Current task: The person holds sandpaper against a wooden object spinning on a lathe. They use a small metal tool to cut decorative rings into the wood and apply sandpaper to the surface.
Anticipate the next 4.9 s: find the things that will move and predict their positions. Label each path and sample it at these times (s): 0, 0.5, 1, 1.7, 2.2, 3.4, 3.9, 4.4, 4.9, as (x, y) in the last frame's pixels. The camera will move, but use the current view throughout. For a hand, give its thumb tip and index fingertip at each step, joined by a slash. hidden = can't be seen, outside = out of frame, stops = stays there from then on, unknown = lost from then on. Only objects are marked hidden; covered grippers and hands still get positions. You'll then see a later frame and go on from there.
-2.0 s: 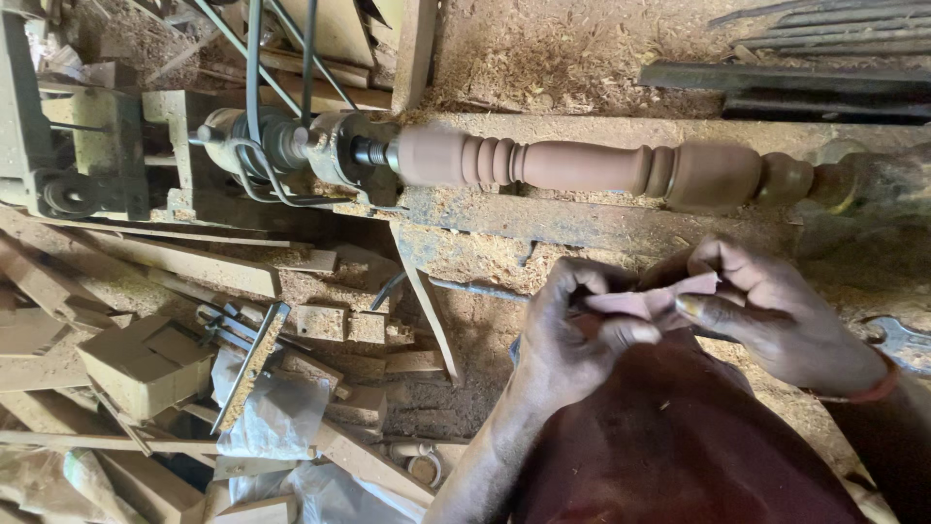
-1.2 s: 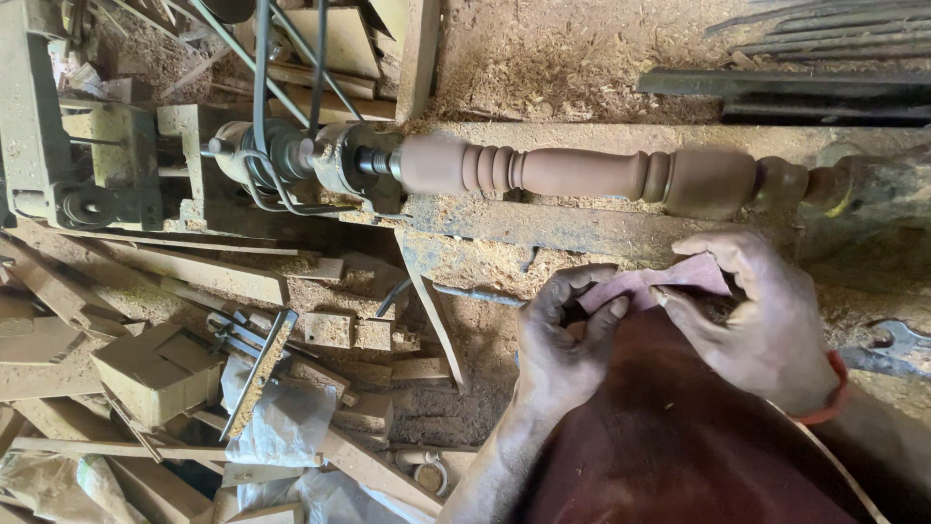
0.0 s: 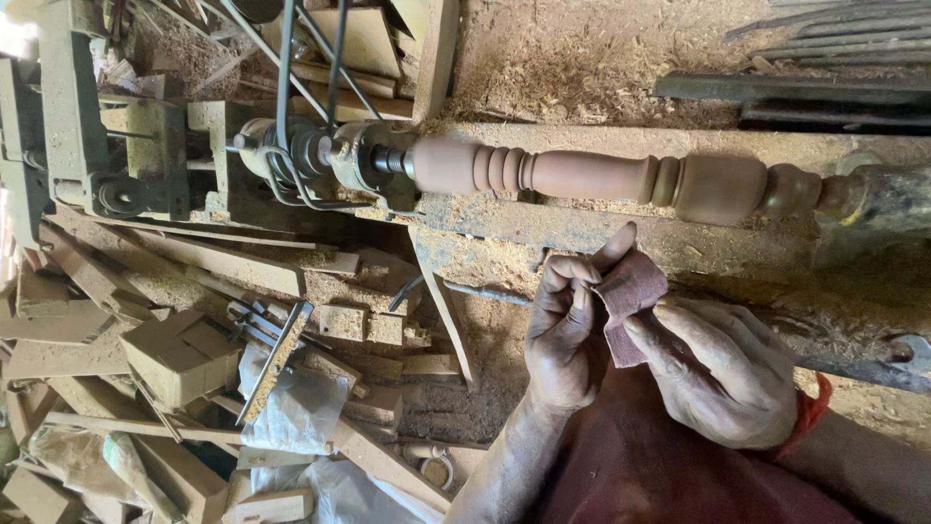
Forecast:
reddish piece of sandpaper: (630, 301) (625, 290) (625, 317) (611, 315) (610, 333) (592, 295) (584, 255) (681, 159) (644, 163)
left hand: (585, 290)/(591, 279) (608, 307)/(605, 256) (611, 324)/(625, 275) (604, 322)/(605, 298) (600, 321)/(602, 312) (593, 247)/(590, 258) (609, 192)/(621, 199) (625, 135)/(690, 122) (636, 148)/(669, 138)
right hand: (645, 339)/(635, 324) (619, 383)/(628, 326) (640, 340)/(643, 268) (656, 331)/(631, 283) (638, 328)/(636, 317) (614, 318)/(610, 261) (611, 279)/(618, 216) (664, 193)/(679, 175) (633, 185)/(646, 165)

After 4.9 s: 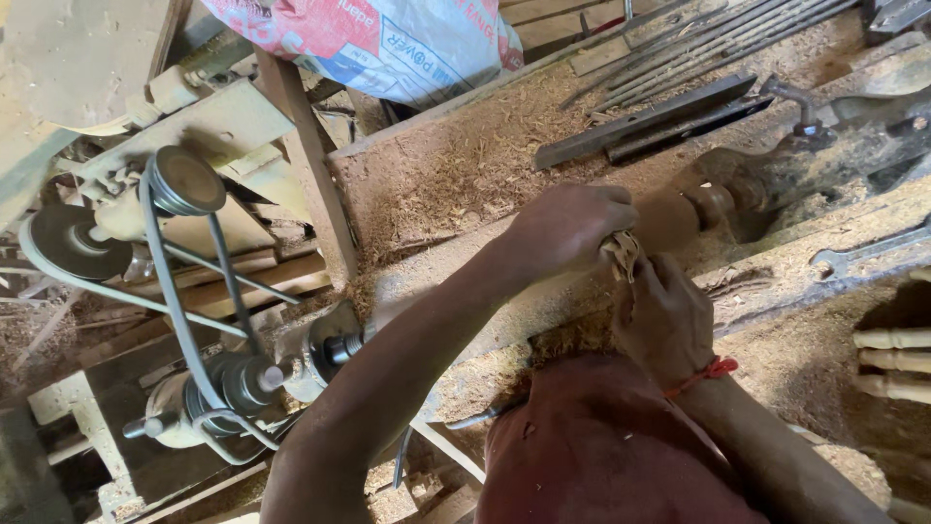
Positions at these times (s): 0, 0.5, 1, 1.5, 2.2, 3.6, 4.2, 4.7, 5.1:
reddish piece of sandpaper: (623, 255) (605, 266) (600, 278) (587, 286) (577, 281) (616, 217) (597, 268) (593, 264) (593, 272)
left hand: (606, 243)/(633, 226) (595, 274)/(612, 246) (584, 272)/(596, 257) (575, 287)/(589, 258) (572, 283)/(587, 256) (589, 197)/(613, 185) (585, 246)/(603, 241) (573, 251)/(579, 247) (583, 253)/(591, 246)
right hand: (626, 277)/(627, 256) (612, 288)/(619, 237) (608, 293)/(610, 263) (599, 293)/(598, 275) (597, 298)/(593, 270) (641, 231)/(629, 204) (606, 283)/(608, 240) (604, 274)/(602, 251) (600, 282)/(607, 265)

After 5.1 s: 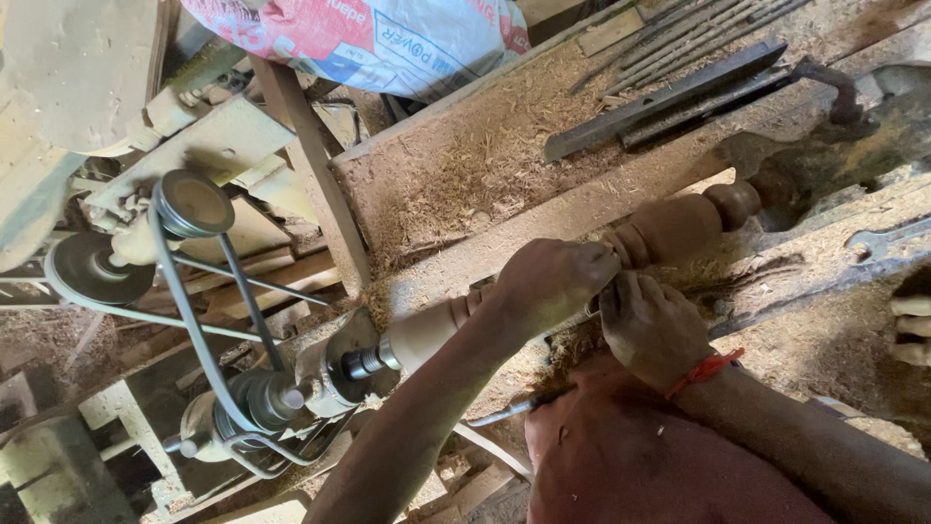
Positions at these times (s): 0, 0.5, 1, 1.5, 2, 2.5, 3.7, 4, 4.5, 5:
reddish piece of sandpaper: (602, 293) (611, 302) (607, 302) (602, 299) (597, 301) (592, 300) (600, 296) (601, 284) (608, 272) (605, 272)
left hand: (590, 272)/(599, 265) (601, 282)/(599, 278) (603, 267)/(602, 269) (593, 280)/(599, 270) (594, 277)/(598, 271) (583, 277)/(586, 270) (596, 275)/(596, 269) (589, 274)/(601, 264) (601, 259)/(611, 246) (601, 284)/(599, 259)
right hand: (610, 303)/(617, 285) (622, 312)/(629, 293) (617, 311)/(626, 295) (619, 310)/(619, 284) (608, 310)/(606, 277) (600, 332)/(598, 286) (617, 303)/(618, 283) (617, 303)/(614, 264) (624, 291)/(617, 249) (626, 297)/(607, 272)

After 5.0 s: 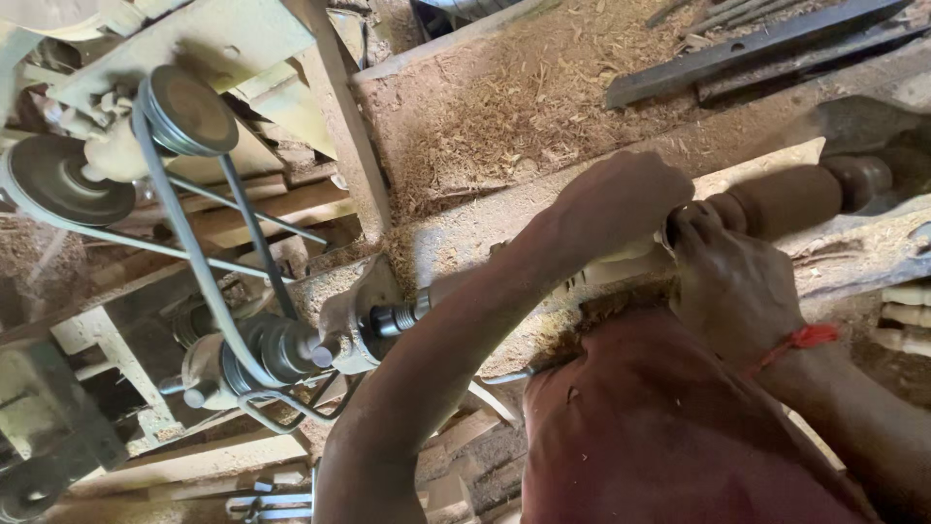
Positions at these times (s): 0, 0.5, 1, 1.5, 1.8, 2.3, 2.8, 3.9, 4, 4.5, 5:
reddish piece of sandpaper: (668, 231) (663, 242) (642, 246) (638, 247) (658, 242) (671, 243) (633, 248) (688, 241) (695, 240) (703, 235) (693, 243)
left hand: (659, 244)/(662, 215) (663, 241)/(657, 222) (633, 241)/(639, 232) (625, 241)/(630, 230) (647, 238)/(651, 223) (665, 239)/(656, 226) (619, 254)/(625, 237) (712, 277)/(675, 233) (714, 277)/(684, 237) (726, 275)/(690, 227) (698, 273)/(673, 230)
right hand: (690, 263)/(672, 231) (691, 286)/(673, 240) (684, 285)/(661, 249) (676, 282)/(654, 250) (696, 280)/(673, 247) (710, 271)/(691, 250) (680, 278)/(659, 258) (733, 269)/(726, 252) (746, 265)/(725, 248) (722, 260)/(752, 248) (743, 256)/(726, 247)

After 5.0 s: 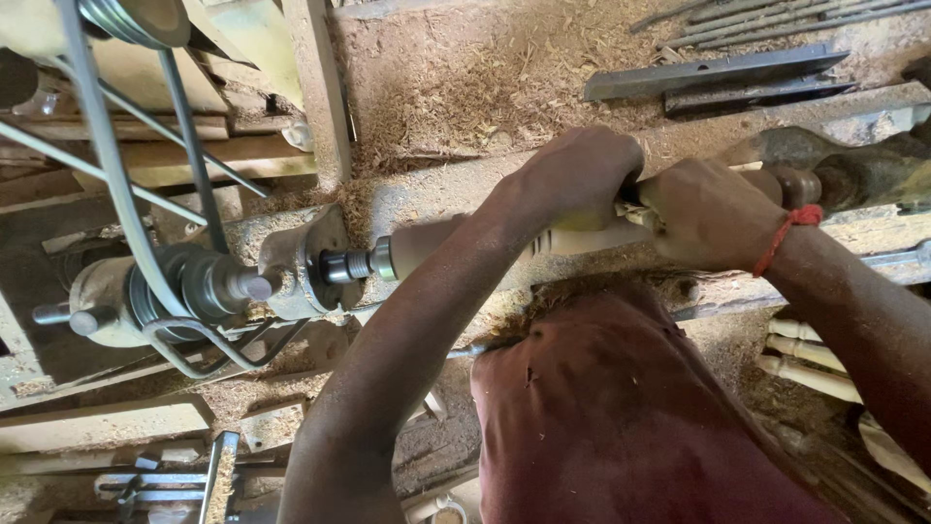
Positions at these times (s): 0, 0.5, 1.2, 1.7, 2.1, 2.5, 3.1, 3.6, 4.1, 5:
reddish piece of sandpaper: (636, 211) (613, 209) (591, 206) (579, 209) (580, 204) (587, 203) (563, 201) (589, 196) (608, 190) (773, 295)
left hand: (639, 236)/(621, 195) (614, 211)/(602, 192) (574, 210)/(577, 195) (563, 206)/(566, 201) (571, 205)/(572, 192) (577, 208)/(577, 192) (553, 192)/(561, 192) (587, 202)/(590, 184) (613, 203)/(602, 181) (638, 252)/(671, 176)
right hand: (675, 228)/(661, 221) (639, 227)/(644, 224) (583, 243)/(626, 220) (565, 246)/(630, 225) (569, 238)/(624, 221) (585, 237)/(634, 221) (568, 224)/(586, 202) (573, 245)/(628, 201) (590, 226)/(608, 192) (764, 330)/(766, 312)

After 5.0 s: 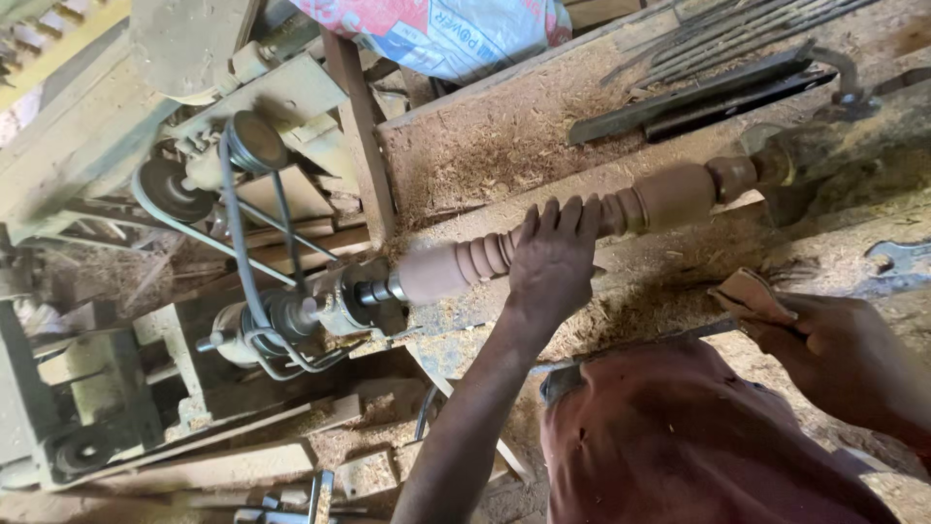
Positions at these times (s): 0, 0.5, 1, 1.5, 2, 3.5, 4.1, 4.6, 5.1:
reddish piece of sandpaper: (754, 297) (729, 318) (729, 319) (712, 323) (701, 332) (558, 367) (523, 240) (522, 236) (528, 228)
left hand: (590, 264)/(591, 196) (592, 261)/(582, 209) (623, 298)/(599, 237) (693, 348)/(673, 316) (682, 388)/(667, 332) (531, 339)/(552, 336) (526, 231)/(534, 230) (507, 242)/(520, 227) (525, 222)/(540, 219)
right hand: (748, 332)/(758, 317) (734, 352)/(727, 327) (729, 350)/(733, 352) (722, 361)/(700, 349) (727, 311)/(725, 345) (585, 375)/(581, 357) (535, 264)/(530, 233) (506, 279)/(519, 251) (519, 264)/(523, 229)

